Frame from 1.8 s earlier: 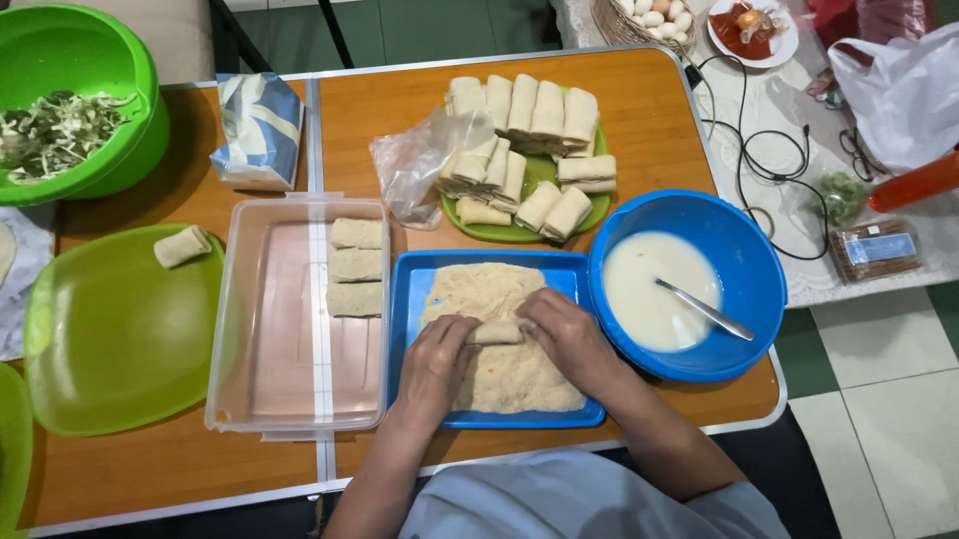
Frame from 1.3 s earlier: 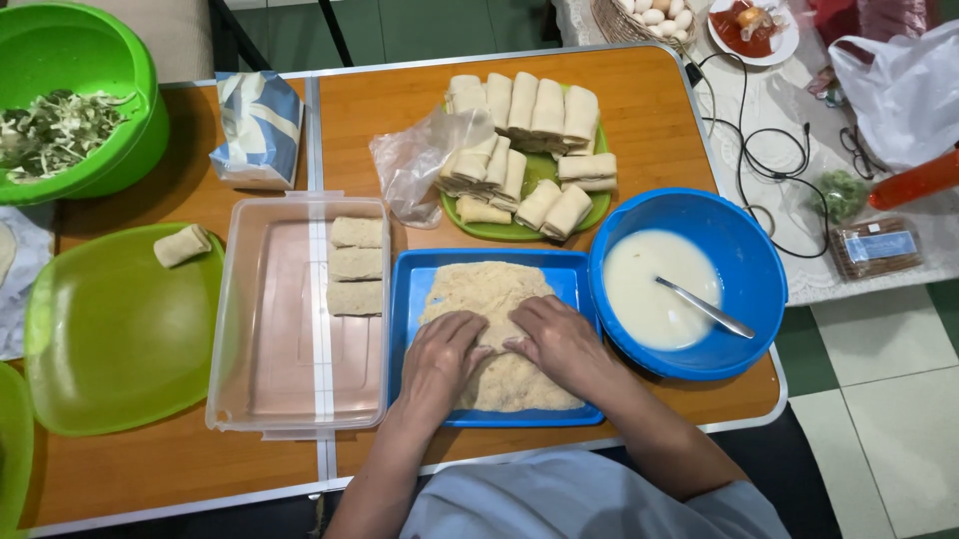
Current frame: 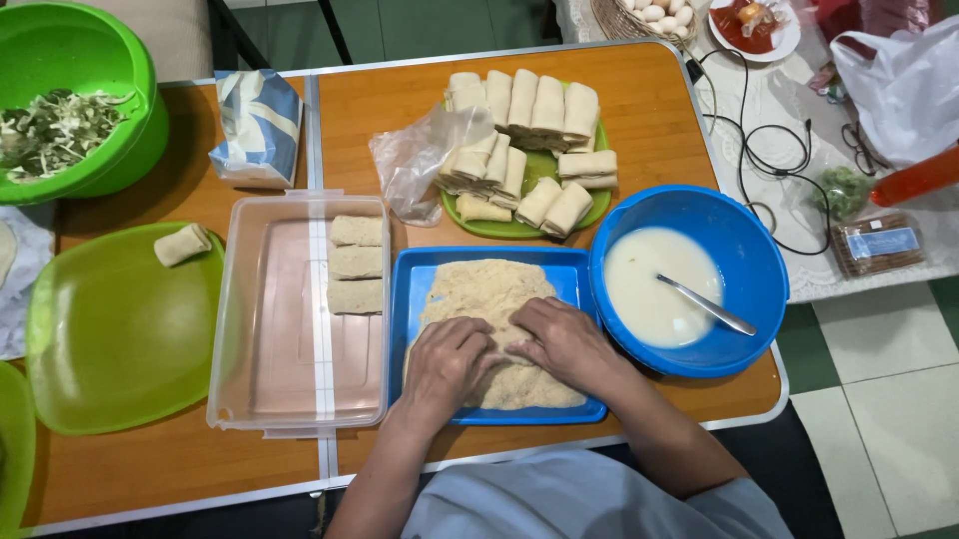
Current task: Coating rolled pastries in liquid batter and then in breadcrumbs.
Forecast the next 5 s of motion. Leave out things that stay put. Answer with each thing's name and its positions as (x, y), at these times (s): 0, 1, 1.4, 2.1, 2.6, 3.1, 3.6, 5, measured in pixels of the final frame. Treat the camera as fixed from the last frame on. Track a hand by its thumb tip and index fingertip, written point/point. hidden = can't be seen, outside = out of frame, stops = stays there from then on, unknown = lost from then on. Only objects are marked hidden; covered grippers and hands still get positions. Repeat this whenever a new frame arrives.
breadcrumb-coated rolled pastry: (501, 346) (503, 340) (508, 354) (505, 352) (498, 343) (508, 347) (513, 335) (518, 331)
left hand: (498, 358)/(488, 345) (490, 356)/(492, 334) (499, 377)/(498, 335) (498, 374)/(495, 335) (495, 363)/(493, 335) (498, 360)/(493, 349) (491, 340)/(494, 330) (516, 346)/(515, 321)
right hand: (509, 351)/(516, 323) (510, 362)/(508, 330) (522, 369)/(507, 333) (522, 369)/(508, 336) (515, 361)/(502, 330) (515, 365)/(514, 334) (523, 352)/(515, 322) (530, 339)/(515, 312)

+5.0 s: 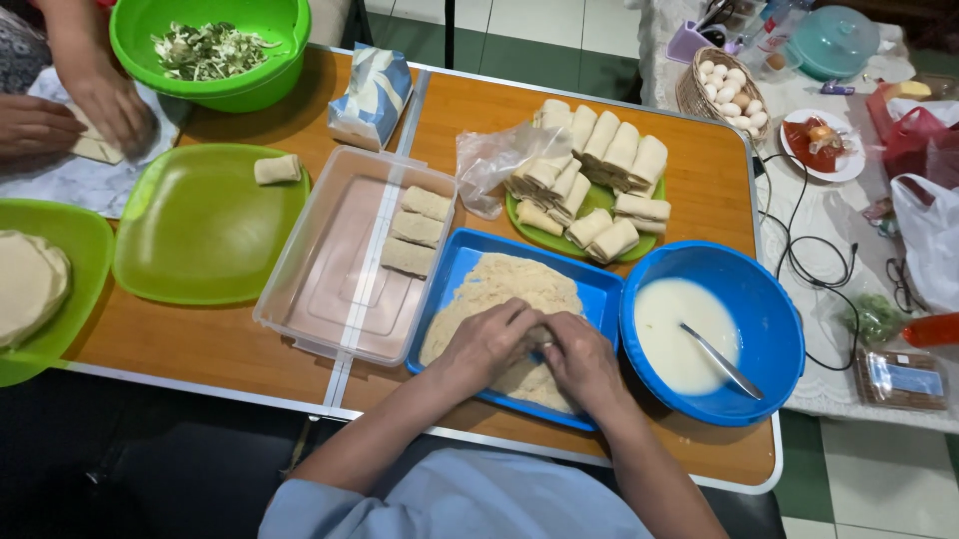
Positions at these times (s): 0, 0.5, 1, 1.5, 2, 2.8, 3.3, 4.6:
breadcrumb-coated rolled pastry: (538, 335) (546, 335) (547, 338) (534, 330) (460, 258) (401, 284) (398, 278) (409, 270)
left hand: (532, 346)/(539, 321) (530, 335)/(538, 327) (539, 338)/(538, 327) (532, 327)/(538, 306) (455, 265)/(453, 241) (396, 281)/(391, 269) (394, 278)/(377, 259) (526, 251)/(530, 233)
right hand: (545, 349)/(540, 319) (561, 351)/(560, 336) (565, 355)/(563, 329) (566, 347)/(559, 324) (556, 362)/(555, 343) (552, 356)/(551, 334) (550, 352)/(550, 335) (547, 345)/(543, 332)

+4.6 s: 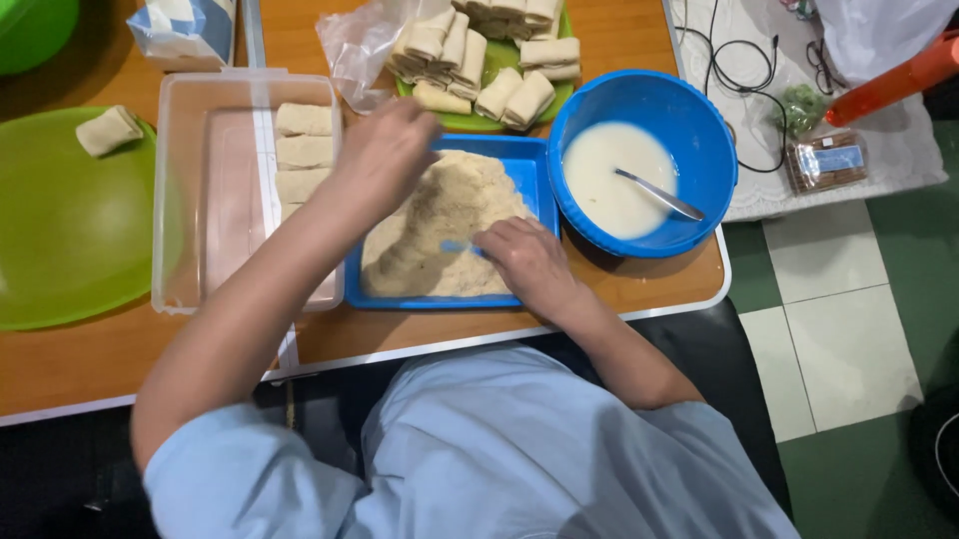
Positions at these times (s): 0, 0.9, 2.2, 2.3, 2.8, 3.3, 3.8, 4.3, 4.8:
pale rolled pastry: (527, 97) (543, 97) (554, 53) (571, 66) (616, 184) (611, 172) (609, 164) (595, 164) (597, 167)
metal fork: (658, 193) (658, 193) (643, 190) (641, 189) (662, 176) (666, 168) (656, 193) (668, 174) (661, 220)
left hand: (433, 155)/(430, 133) (532, 92)/(538, 84) (555, 81)/(556, 43) (570, 93)/(573, 51) (616, 178)/(632, 170) (616, 147)/(621, 146) (597, 133)/(605, 130) stops
right hand: (486, 256)/(477, 243) (533, 247)/(523, 232) (652, 209)/(652, 188) (662, 203)/(654, 188) (698, 190)/(685, 187) (703, 190)/(693, 179) (692, 206)/(679, 198) (700, 189)/(689, 184) (698, 221)/(684, 220)

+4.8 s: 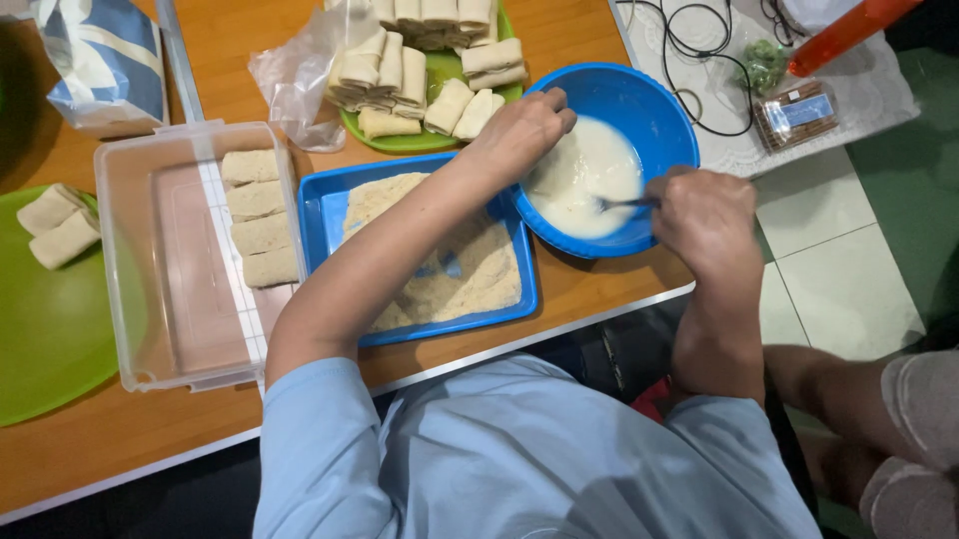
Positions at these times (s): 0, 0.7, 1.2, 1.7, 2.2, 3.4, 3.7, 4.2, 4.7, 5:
metal fork: (632, 202) (603, 182) (601, 172) (641, 171) (601, 182) (607, 178) (657, 179) (603, 169) (654, 175) (613, 166)
left hand: (552, 131)/(556, 127) (551, 131)/(560, 124) (551, 126)/(564, 120) (546, 126)/(563, 121) (548, 130)/(560, 125) (569, 137)/(570, 140) (572, 132)/(574, 127) (557, 141)/(566, 141) (578, 118)/(576, 118) (580, 130)/(576, 127)
right hand: (666, 201)/(653, 202) (635, 185)/(620, 180) (642, 188)/(636, 179) (682, 180)/(677, 184) (629, 187)/(623, 180) (644, 189)/(638, 182) (697, 188)/(692, 189) (625, 176)/(624, 176) (689, 183)/(685, 186) (631, 174)/(632, 173)

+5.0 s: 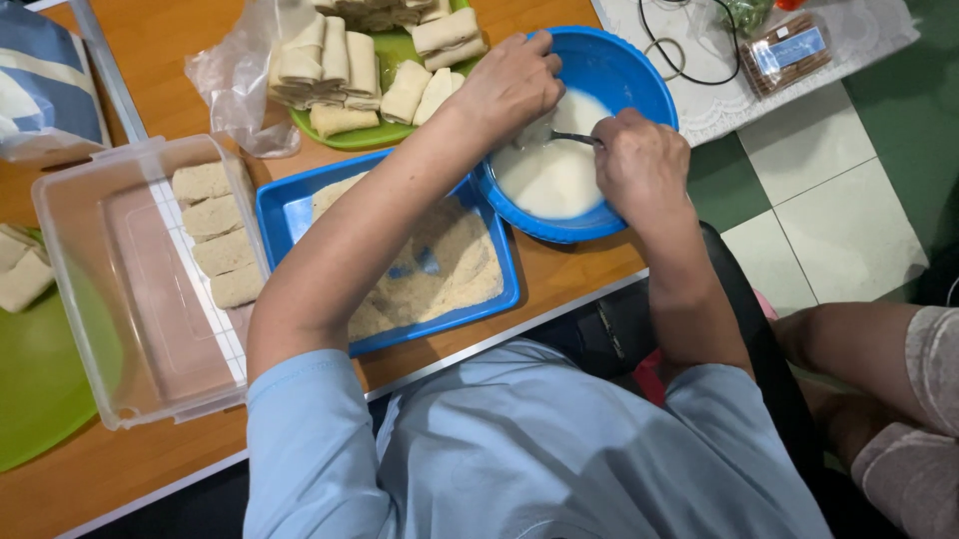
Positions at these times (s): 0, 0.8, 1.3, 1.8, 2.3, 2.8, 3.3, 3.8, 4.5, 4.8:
pale rolled pastry: (532, 133) (514, 165) (512, 177) (517, 180) (528, 179) (543, 145) (546, 141) (548, 137) (547, 145) (537, 135)
metal fork: (578, 138) (574, 167) (574, 172) (595, 152) (589, 189) (599, 139) (596, 135) (588, 144) stops
left hand: (544, 102)/(540, 99) (519, 117)/(520, 118) (504, 158)/(512, 160) (513, 160)/(519, 163) (529, 163)/(541, 156) (547, 119)/(552, 121) (553, 120)/(550, 122) (543, 123)/(556, 106) (548, 123)/(553, 117) (526, 128)/(539, 103)
right hand: (599, 143)/(599, 143) (603, 169)/(599, 165) (612, 178)/(608, 169) (628, 161)/(629, 158) (612, 189)/(616, 185) (630, 152)/(629, 149) (619, 144)/(619, 139) (611, 148)/(605, 146) (614, 137)/(612, 113) (611, 140)/(608, 124)

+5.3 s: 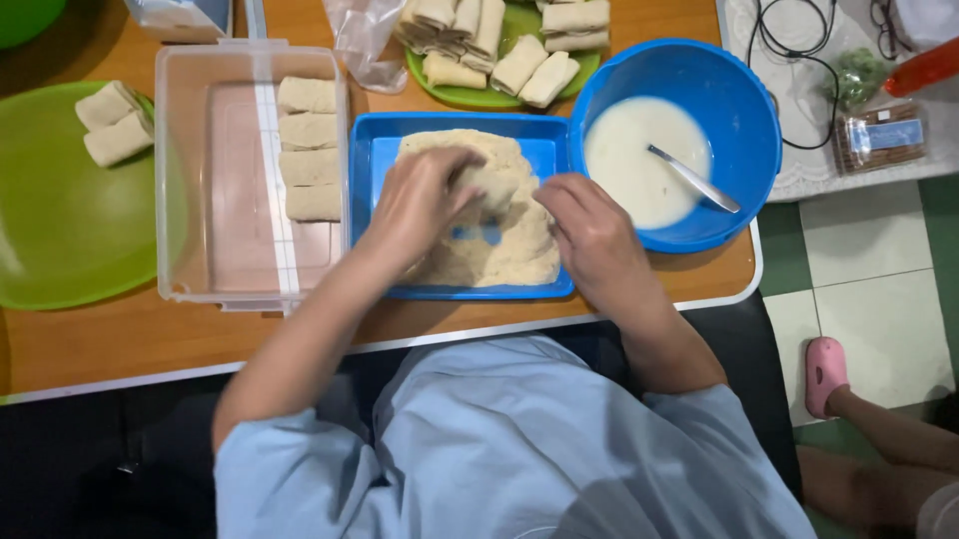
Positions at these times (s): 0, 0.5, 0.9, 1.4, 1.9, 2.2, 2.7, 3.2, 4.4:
pale rolled pastry: (485, 192) (470, 224) (472, 221) (472, 221) (472, 221) (472, 221) (473, 221) hidden (478, 217)
left hand: (481, 191)/(478, 160) (450, 230)/(442, 195) (445, 259)/(434, 177) (432, 240)/(430, 178) (453, 222)/(427, 161) (450, 202)/(423, 153) (442, 207)/(453, 165) (445, 238)/(454, 186) (447, 273)/(435, 178)
right hand: (555, 226)/(538, 197) (476, 190)/(448, 165) (492, 194)/(484, 186) (478, 223)/(456, 197) (490, 194)/(482, 177) (477, 188)/(471, 142) (473, 219)/(449, 192) (488, 266)/(466, 211) (516, 266)/(510, 180)

